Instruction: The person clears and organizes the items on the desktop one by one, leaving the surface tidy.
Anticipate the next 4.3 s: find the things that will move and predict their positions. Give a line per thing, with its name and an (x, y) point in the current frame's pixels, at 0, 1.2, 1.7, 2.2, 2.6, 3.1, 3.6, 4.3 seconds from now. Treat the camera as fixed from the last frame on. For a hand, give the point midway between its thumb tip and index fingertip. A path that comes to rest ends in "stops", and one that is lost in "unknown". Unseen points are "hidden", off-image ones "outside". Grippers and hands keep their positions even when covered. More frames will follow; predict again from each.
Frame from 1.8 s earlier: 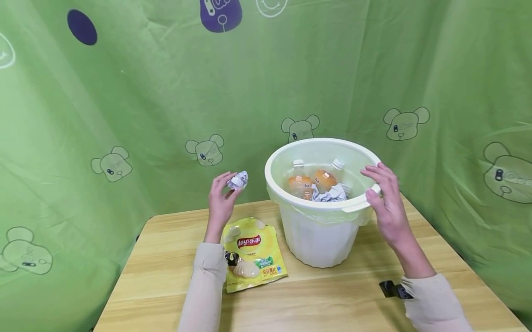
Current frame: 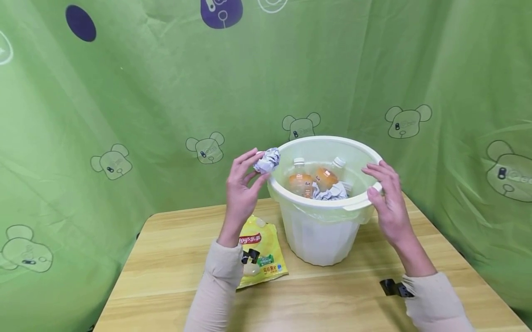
crumpled paper ball: (268, 161) (302, 170) (317, 195) stops
left hand: (279, 165) (312, 171) (316, 173) (316, 173) (306, 171) (267, 183) (244, 222) (243, 238)

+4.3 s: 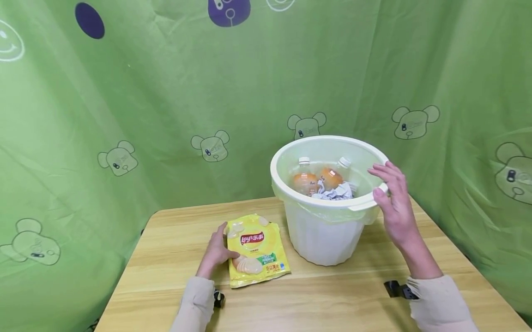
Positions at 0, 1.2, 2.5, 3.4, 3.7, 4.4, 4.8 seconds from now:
yellow Lay's chip bag: (256, 249) (251, 235) (224, 186) (281, 155) (288, 152) (303, 147) (310, 156)
left hand: (246, 237) (246, 233) (216, 192) (269, 161) (279, 157) (298, 151) (308, 155)

